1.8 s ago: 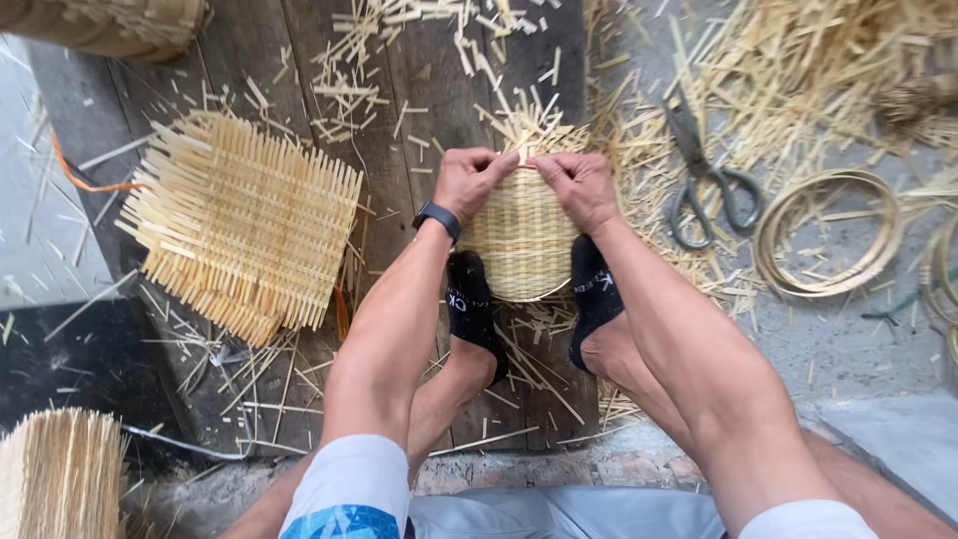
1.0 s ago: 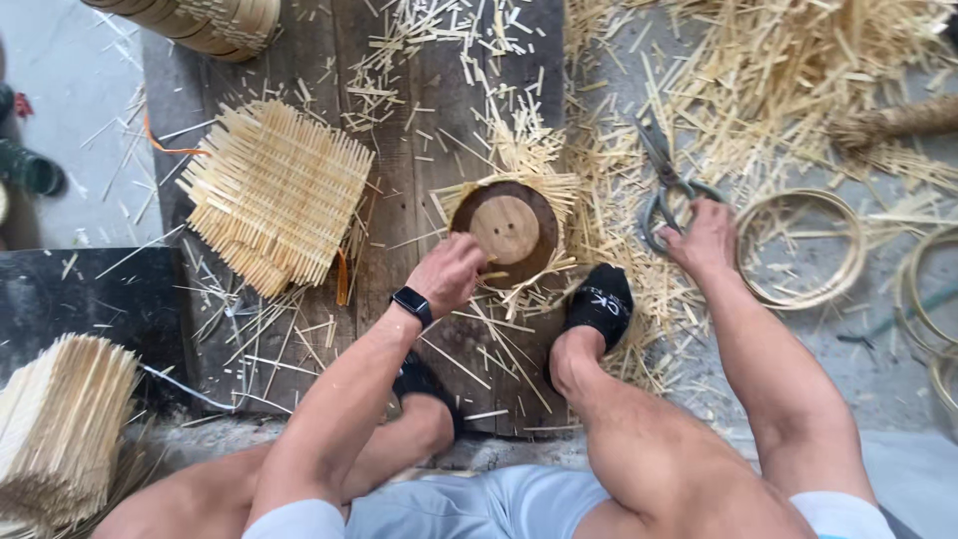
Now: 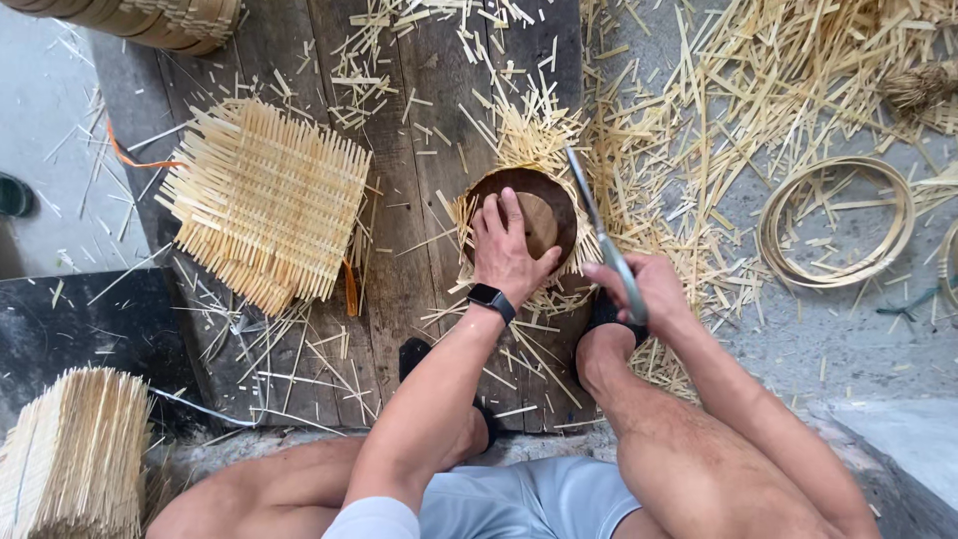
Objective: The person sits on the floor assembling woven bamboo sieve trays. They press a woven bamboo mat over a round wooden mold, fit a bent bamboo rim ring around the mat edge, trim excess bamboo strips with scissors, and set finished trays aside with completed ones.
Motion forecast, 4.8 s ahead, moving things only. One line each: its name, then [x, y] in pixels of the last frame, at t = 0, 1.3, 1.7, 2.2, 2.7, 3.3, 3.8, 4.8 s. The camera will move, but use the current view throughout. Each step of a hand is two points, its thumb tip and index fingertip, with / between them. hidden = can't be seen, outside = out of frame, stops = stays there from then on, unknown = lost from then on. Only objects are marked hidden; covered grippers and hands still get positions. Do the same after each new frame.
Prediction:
large metal scissors: [608, 247] [623, 204] [625, 202] [626, 203] [612, 207] [643, 210] [652, 224] [608, 208]
round wooden mold: [524, 223] [537, 232] [540, 234] [533, 232] [544, 242] [538, 239] [544, 243] [539, 247]
round woven bamboo tray: [522, 225] [535, 232] [539, 233] [532, 231] [542, 242] [537, 239] [542, 242] [538, 247]
left hand: [557, 253]/[507, 184] [541, 277]/[564, 200] [552, 273]/[534, 191] [565, 274]/[532, 194] [527, 292]/[568, 224] [558, 271]/[521, 197] [574, 276]/[543, 203] [550, 293]/[568, 218]
right hand: [588, 271]/[599, 280] [661, 215]/[673, 211] [656, 216]/[673, 210] [644, 220]/[676, 198] [653, 210]/[666, 203] [666, 237]/[695, 208] [664, 228]/[680, 220] [640, 225]/[668, 214]

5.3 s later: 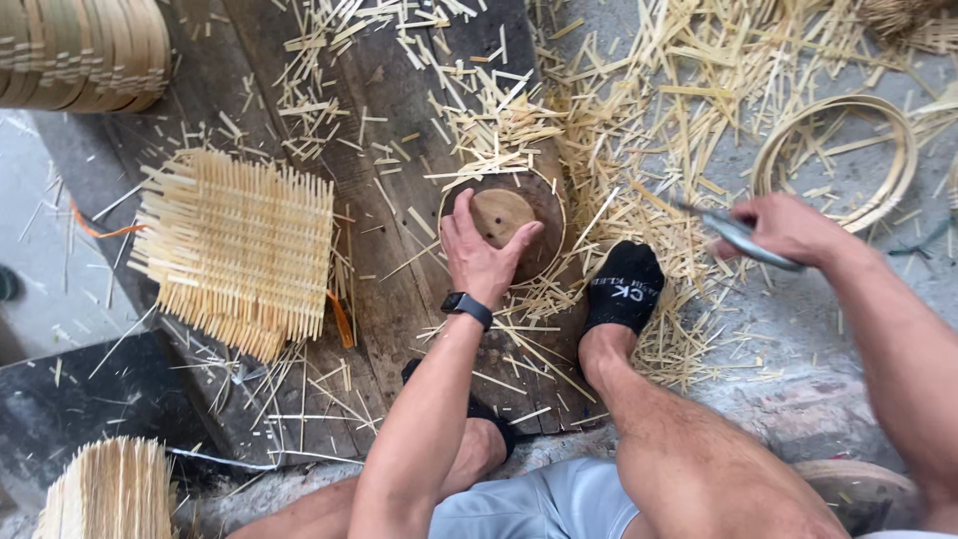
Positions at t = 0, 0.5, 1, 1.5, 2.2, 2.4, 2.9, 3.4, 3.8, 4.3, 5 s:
large metal scissors: [733, 232] [747, 52] [668, 147] [675, 131] stops
round wooden mold: [503, 222] [503, 228] [501, 227] [524, 233] [523, 228] [524, 226] [520, 213] [534, 192] [595, 209] [582, 210] [500, 204]
round woven bamboo tray: [503, 225] [506, 227] [506, 226] [527, 230] [523, 227] [524, 228] [520, 214] [512, 180] [476, 232] hidden hidden
woven bamboo mat: [239, 244] [239, 244] [239, 244] [239, 244] [239, 244] [239, 244] [239, 244] [239, 244] [239, 244] [239, 244] [217, 222]
left hand: [540, 226]/[467, 187] [470, 172]/[414, 168] [491, 45]/[482, 31] [517, 165]/[507, 161] [471, 230]/[466, 222] [473, 223]/[465, 220] [495, 257]/[499, 253] [509, 220]/[495, 187] [429, 224]/[421, 216] [513, 167]/[518, 172] [302, 236]/[273, 209]
right hand: [715, 252]/[737, 247] [699, 69]/[726, 78] [644, 200]/[683, 185] [571, 205]/[574, 203] [578, 225]/[579, 225] [580, 220]/[583, 224] [564, 245]/[564, 250] [525, 216]/[556, 170] [652, 197]/[609, 195] [640, 196]/[597, 198] [574, 207]/[566, 214]

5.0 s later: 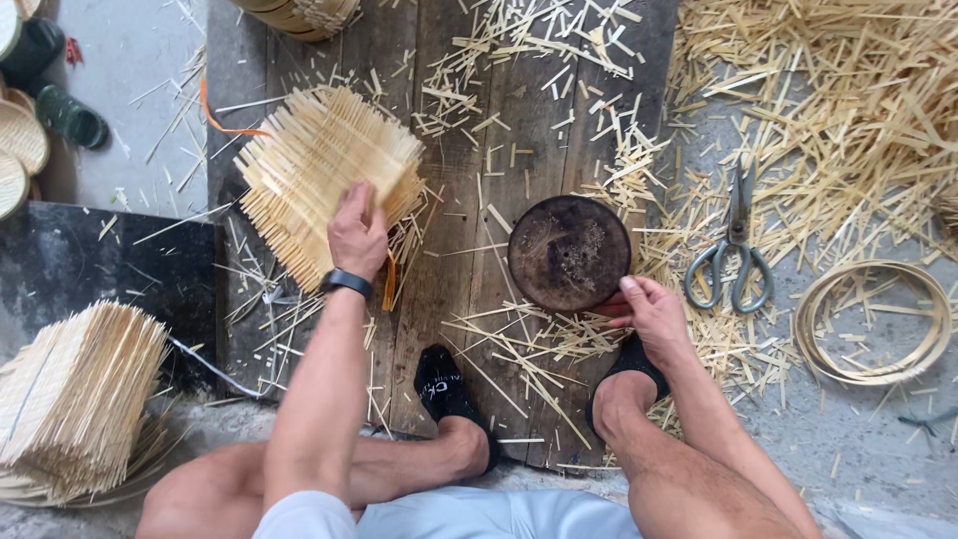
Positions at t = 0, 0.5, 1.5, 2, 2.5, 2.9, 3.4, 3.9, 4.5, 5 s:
woven bamboo mat: [332, 172] [573, 262] [581, 263] stops
bamboo rim ring: hidden hidden [866, 342] [782, 379] [623, 426] [602, 233] [599, 304] [576, 252] [573, 251] [587, 241]
left hand: [378, 212]/[366, 179] [560, 334]/[572, 293] [466, 255]/[422, 227] [580, 238]/[577, 221] [565, 296]/[558, 356] [478, 224]/[506, 223] [529, 219]/[510, 252] [509, 228]/[505, 219] [512, 236]/[506, 228] [524, 227]/[515, 221]
right hand: [625, 281]/[613, 285] [628, 272]/[633, 258] [879, 377]/[925, 411] [853, 315]/[855, 314] [544, 332]/[569, 323] [756, 252]/[696, 265] [693, 242]/[717, 298] [650, 254]/[659, 246] [634, 253]/[639, 245] [648, 237]/[656, 231]

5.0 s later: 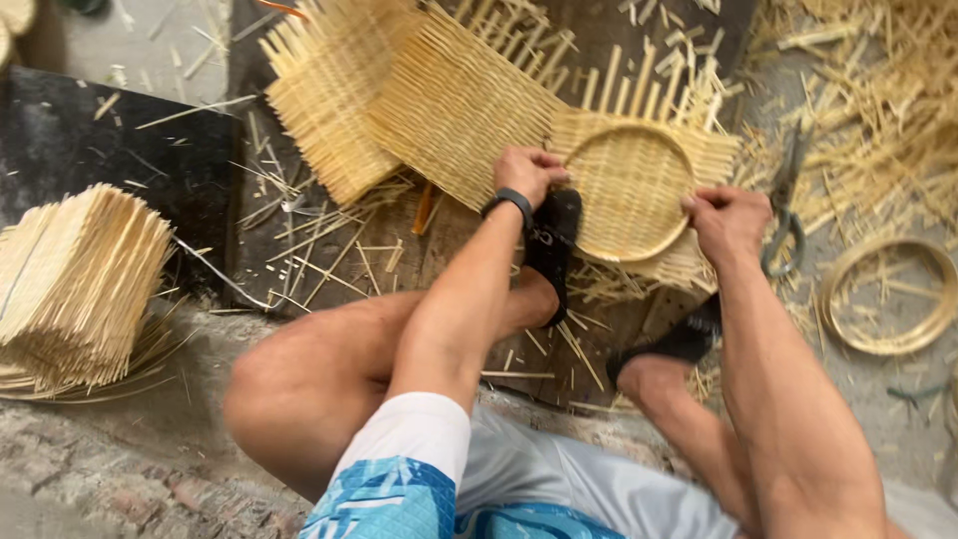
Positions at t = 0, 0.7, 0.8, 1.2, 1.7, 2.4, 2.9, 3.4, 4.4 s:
large metal scissors: [783, 207] [783, 207] [783, 207] [783, 207] [783, 207] [783, 207] [770, 211] [760, 274] [730, 224]
woven bamboo mat: [632, 192] [648, 170] [651, 169] [629, 202] [631, 198] [667, 194] [653, 209] [652, 204] [658, 218]
bamboo rim ring: [629, 192] [640, 186] [641, 187] [622, 204] [623, 207] [657, 189] [640, 208] [641, 207] [648, 220]
left hand: [567, 170]/[558, 162] [654, 130]/[655, 122] [649, 132]/[648, 127] [637, 142]/[635, 142] [613, 118]/[609, 117] [657, 182]/[643, 124] [640, 226]/[615, 168] [658, 245]/[673, 176] [641, 267]/[677, 184]
right hand: [690, 195]/[699, 191] [573, 253]/[593, 185] [570, 250]/[587, 190] [653, 158]/[667, 132] [660, 134]/[656, 143] [897, 259]/[915, 275] [731, 256]/[777, 240] [726, 283]/[749, 299] [756, 255]/[770, 246]

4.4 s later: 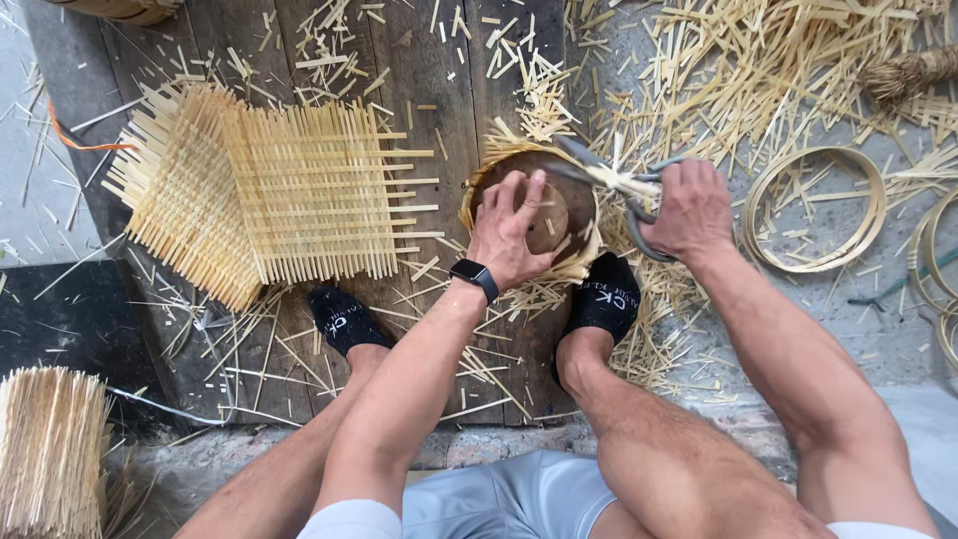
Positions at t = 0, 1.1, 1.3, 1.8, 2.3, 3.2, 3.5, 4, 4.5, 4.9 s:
large metal scissors: [621, 183] [617, 179] [613, 183] [615, 186] [596, 171] [584, 174] [581, 175] [583, 181] [684, 124] [684, 124]
round wooden mold: [531, 210] [525, 228] [517, 230] [513, 218] [512, 223] [511, 220] [510, 217] [510, 223] [513, 233] [520, 236]
woven bamboo mat: [531, 211] [521, 228] [514, 230] [510, 218] [509, 223] [509, 220] [510, 217] [509, 223] [513, 229] [522, 232]
bamboo rim ring: [531, 211] [521, 228] [514, 230] [510, 218] [509, 223] [509, 220] [510, 217] [509, 223] [513, 229] [522, 232]
left hand: [546, 257]/[542, 169] [510, 268]/[561, 225] [517, 270]/[567, 238] [535, 255]/[527, 185] [516, 269]/[546, 205] [520, 269]/[541, 198] [537, 264]/[548, 194] [508, 278]/[549, 227] [501, 170]/[490, 169] [526, 171]/[513, 170]
right hand: [661, 203]/[671, 189] [645, 191]/[658, 177] [639, 177]/[652, 183] [639, 184]/[653, 185] [619, 181]/[647, 171] [622, 175]/[643, 173] [606, 199]/[640, 165] [613, 197]/[639, 183] [592, 229]/[606, 206] [567, 221]/[574, 219]

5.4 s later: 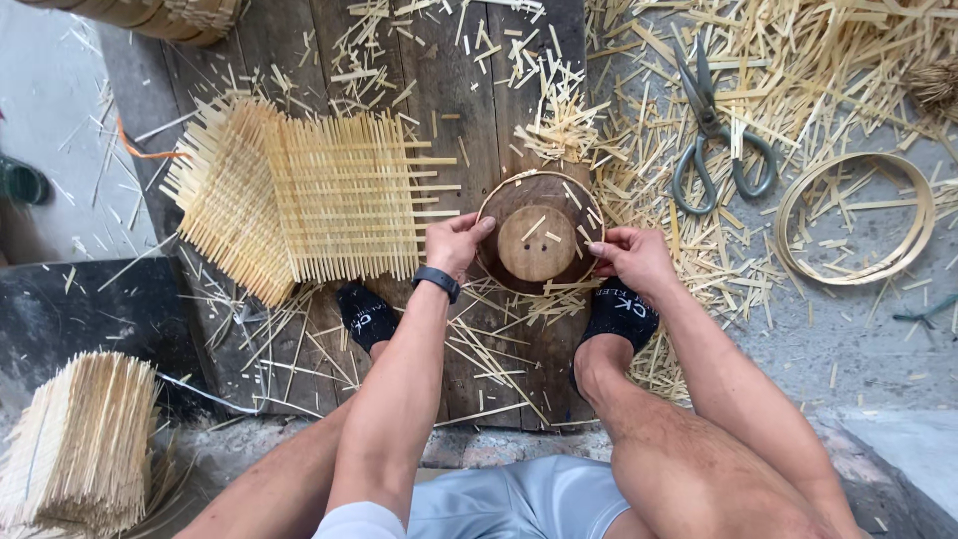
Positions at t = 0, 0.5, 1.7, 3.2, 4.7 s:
round wooden mold: [539, 235] [538, 225] [555, 240] [601, 227] hidden
woven bamboo mat: [344, 196] [344, 196] [344, 196] [344, 196] [532, 215]
left hand: [491, 221]/[482, 216] [505, 267]/[505, 264] [532, 246]/[530, 214] [554, 204]/[562, 226] [465, 229]/[448, 217]
right hand: [591, 247]/[590, 243] [584, 257]/[583, 258] [571, 244]/[581, 187] [633, 248]/[605, 220] [602, 219]/[614, 200]

